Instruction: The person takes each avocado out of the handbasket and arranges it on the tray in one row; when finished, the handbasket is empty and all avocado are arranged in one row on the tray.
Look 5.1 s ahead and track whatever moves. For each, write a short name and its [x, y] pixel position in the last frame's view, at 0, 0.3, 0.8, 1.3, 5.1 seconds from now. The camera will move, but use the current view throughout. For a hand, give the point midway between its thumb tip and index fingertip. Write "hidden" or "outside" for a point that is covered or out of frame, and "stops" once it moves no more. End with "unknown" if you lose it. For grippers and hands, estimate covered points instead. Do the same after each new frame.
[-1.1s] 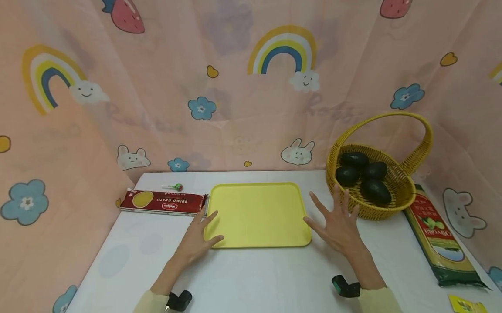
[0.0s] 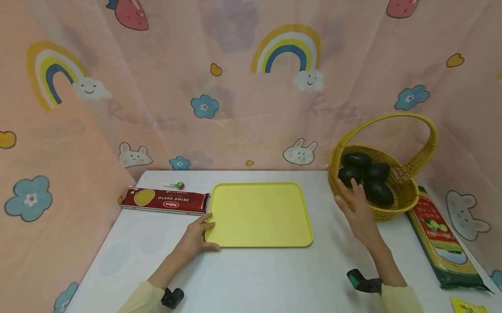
right hand: [343, 188] [355, 182] [372, 178] [392, 176] [382, 181]

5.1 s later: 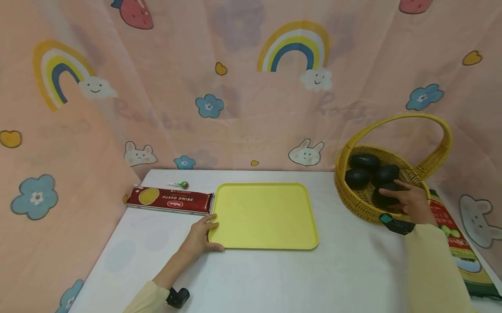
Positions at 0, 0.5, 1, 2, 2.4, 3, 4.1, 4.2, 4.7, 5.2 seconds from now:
dark green avocado: [386, 195] [387, 192] [387, 186] [381, 182] [378, 180] [366, 178] [318, 188] [311, 189] [285, 192] [268, 194]
right hand: [391, 184] [392, 184] [393, 179] [389, 176] [386, 175] [376, 176] [326, 184] [320, 185] [294, 187] [276, 189]

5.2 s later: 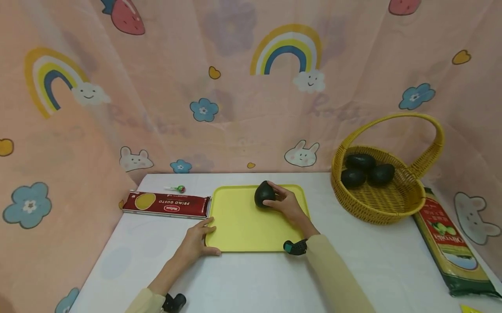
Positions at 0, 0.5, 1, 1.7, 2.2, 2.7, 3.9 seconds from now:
dark green avocado: [264, 196] [243, 196] [233, 196] [223, 193] stops
right hand: [272, 190] [251, 192] [240, 192] [233, 189] [231, 188] [234, 187] [263, 181]

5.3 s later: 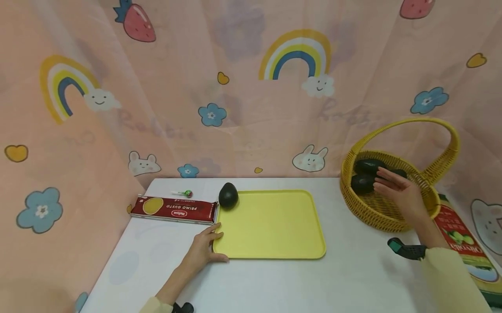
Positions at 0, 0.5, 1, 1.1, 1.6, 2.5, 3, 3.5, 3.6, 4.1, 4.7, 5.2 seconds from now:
right hand: [382, 177] [384, 175] [376, 176] [377, 177] [379, 187] [364, 182] [366, 182] [367, 184] [367, 184] [371, 184] [377, 185] [376, 182]

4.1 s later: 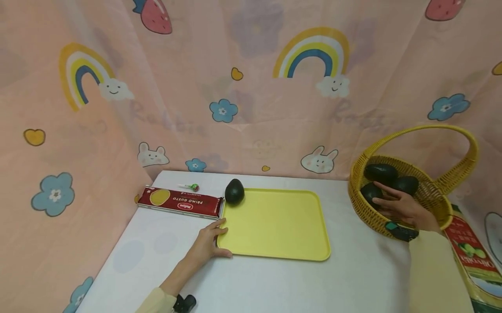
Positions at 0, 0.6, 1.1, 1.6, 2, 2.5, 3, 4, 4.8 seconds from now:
dark green avocado: [372, 195] [376, 196] [376, 195] [379, 194] [379, 193] [373, 192] [365, 193] [328, 195] [300, 197]
right hand: [380, 189] [387, 191] [386, 187] [391, 186] [392, 187] [386, 187] [377, 187] [338, 189] [309, 193]

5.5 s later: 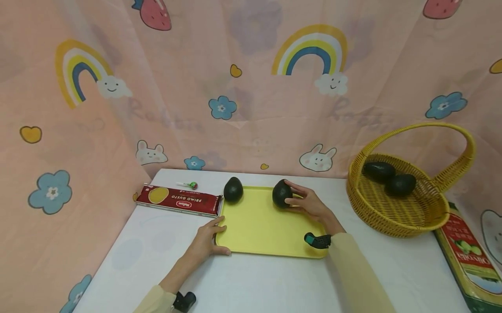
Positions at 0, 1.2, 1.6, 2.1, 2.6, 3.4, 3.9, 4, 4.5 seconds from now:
dark green avocado: [282, 195] [261, 192] [256, 192] stops
right hand: [292, 190] [270, 187] [264, 186] [261, 185] [263, 185] [274, 185] [282, 186] [284, 187] [312, 192]

